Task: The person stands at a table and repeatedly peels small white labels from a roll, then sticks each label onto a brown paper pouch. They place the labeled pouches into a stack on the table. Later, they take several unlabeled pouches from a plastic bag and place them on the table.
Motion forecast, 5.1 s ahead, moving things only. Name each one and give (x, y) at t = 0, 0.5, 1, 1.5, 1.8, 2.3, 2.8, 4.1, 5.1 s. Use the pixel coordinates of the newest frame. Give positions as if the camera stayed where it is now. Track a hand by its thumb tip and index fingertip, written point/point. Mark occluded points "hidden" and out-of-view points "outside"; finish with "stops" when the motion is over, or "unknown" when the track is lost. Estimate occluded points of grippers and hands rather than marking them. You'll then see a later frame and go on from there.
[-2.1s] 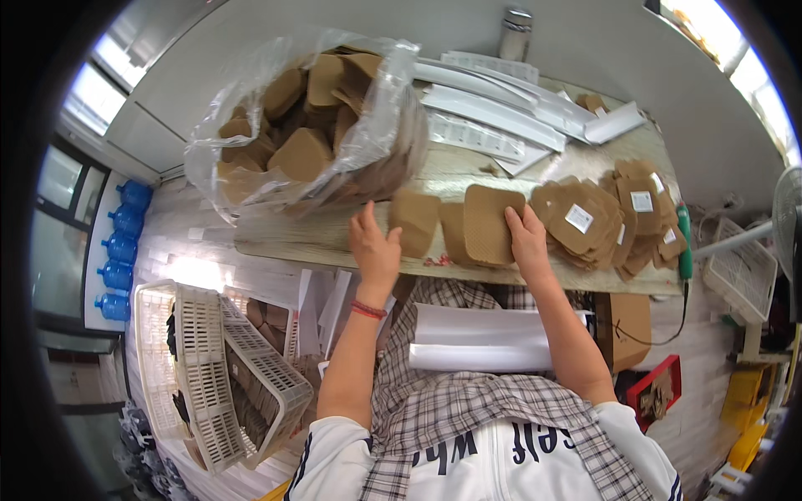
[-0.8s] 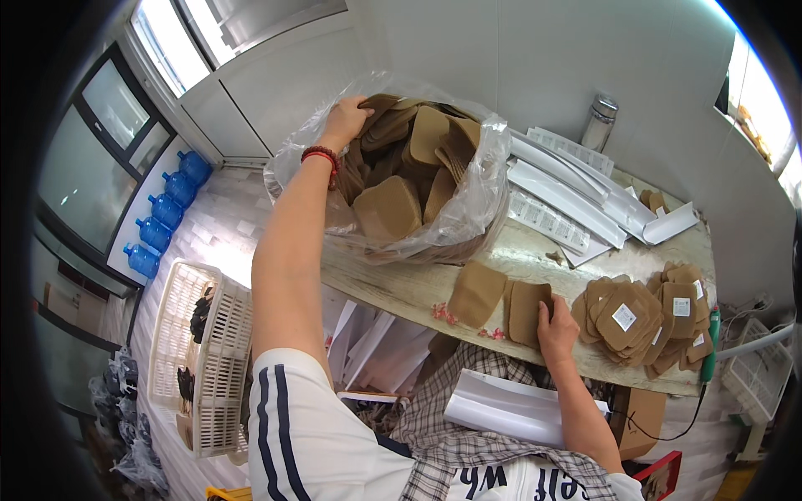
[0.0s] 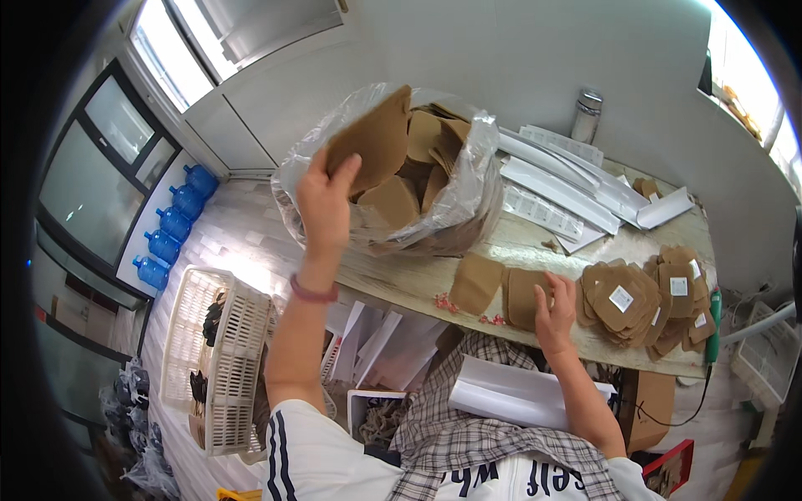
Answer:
bunch of brown pouches: (372, 142) (533, 323) (520, 332) (513, 336) (509, 334) (516, 343) (516, 345) (517, 350) (511, 351)
left hand: (354, 158)/(354, 140) (490, 353)/(509, 328) (500, 331)/(509, 320) (469, 321)/(482, 316) (467, 319)/(479, 315) (513, 338)/(517, 331) (511, 337)/(515, 334) (508, 340)/(510, 337) (502, 337)/(506, 335)
right hand: (538, 290)/(549, 274) (549, 312)/(535, 301) (523, 336)/(549, 312) (550, 330)/(535, 321) (549, 329)/(533, 323) (525, 344)/(523, 324) (520, 348)/(517, 332) (519, 346)/(521, 337) (525, 345)/(515, 335)

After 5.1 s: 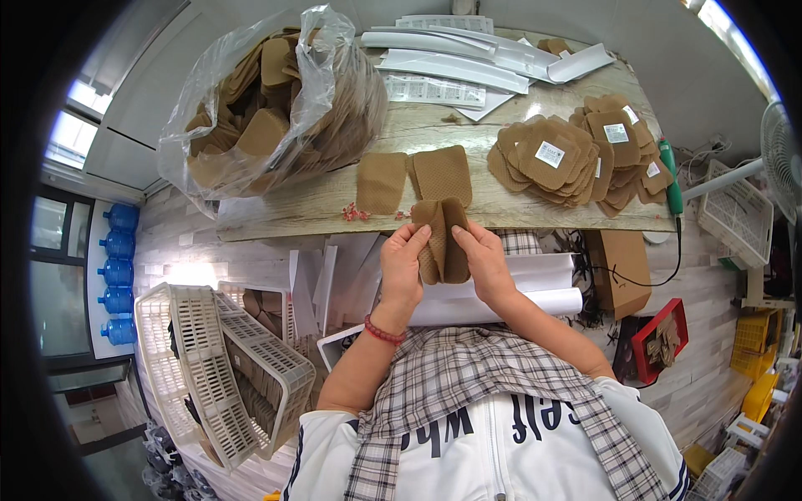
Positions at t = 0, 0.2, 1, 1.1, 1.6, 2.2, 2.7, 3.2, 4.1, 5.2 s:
bunch of brown pouches: (441, 239) (439, 233) (438, 239) (437, 242) (441, 177) (440, 170) stops
thick bunch of brown pouches: hidden hidden hidden hidden hidden (252, 58) (244, 58) (248, 57) (215, 49) (466, 172)
left hand: (426, 226)/(430, 223) (445, 231)/(441, 217) (406, 224)/(425, 211) (410, 227)/(429, 216) (235, 104)/(222, 86) (248, 61)/(248, 48) (237, 50)/(237, 48) (245, 51)/(245, 49) (198, 50)/(200, 47) (364, 207)/(354, 183)
right hand: (455, 228)/(442, 221) (444, 238)/(443, 227) (445, 232)/(446, 213) (446, 235)/(456, 212) (457, 177)/(478, 141) (462, 180)/(473, 154) (460, 179)/(470, 155) (462, 180)/(471, 156) (464, 177)/(472, 156) (478, 194)/(480, 170)

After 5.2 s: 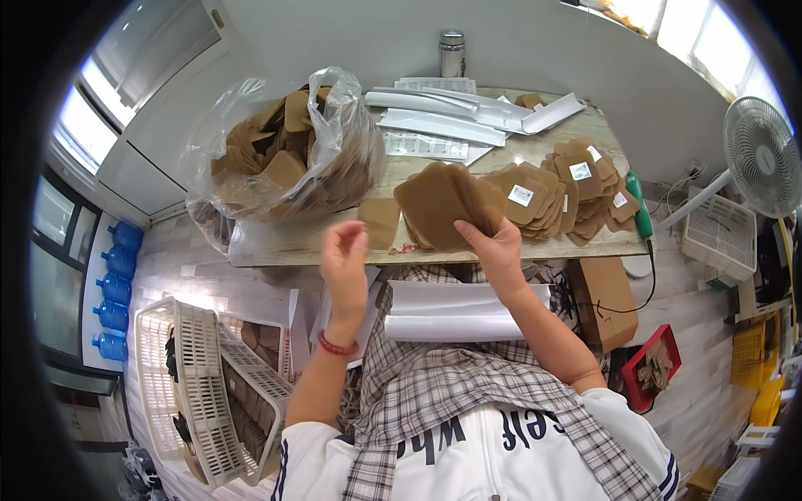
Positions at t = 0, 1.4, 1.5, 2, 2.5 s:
thick bunch of brown pouches: (447, 207) (424, 260) (422, 260) (416, 254) (427, 251)
left hand: (366, 234)/(359, 215) (372, 262)/(407, 245) (370, 264)/(405, 244) (371, 253)/(386, 240) (395, 264)/(395, 249)
right hand: (457, 224)/(459, 206) (446, 254)/(444, 245) (443, 257)/(445, 245) (479, 243)/(463, 245) (462, 231)/(462, 223)

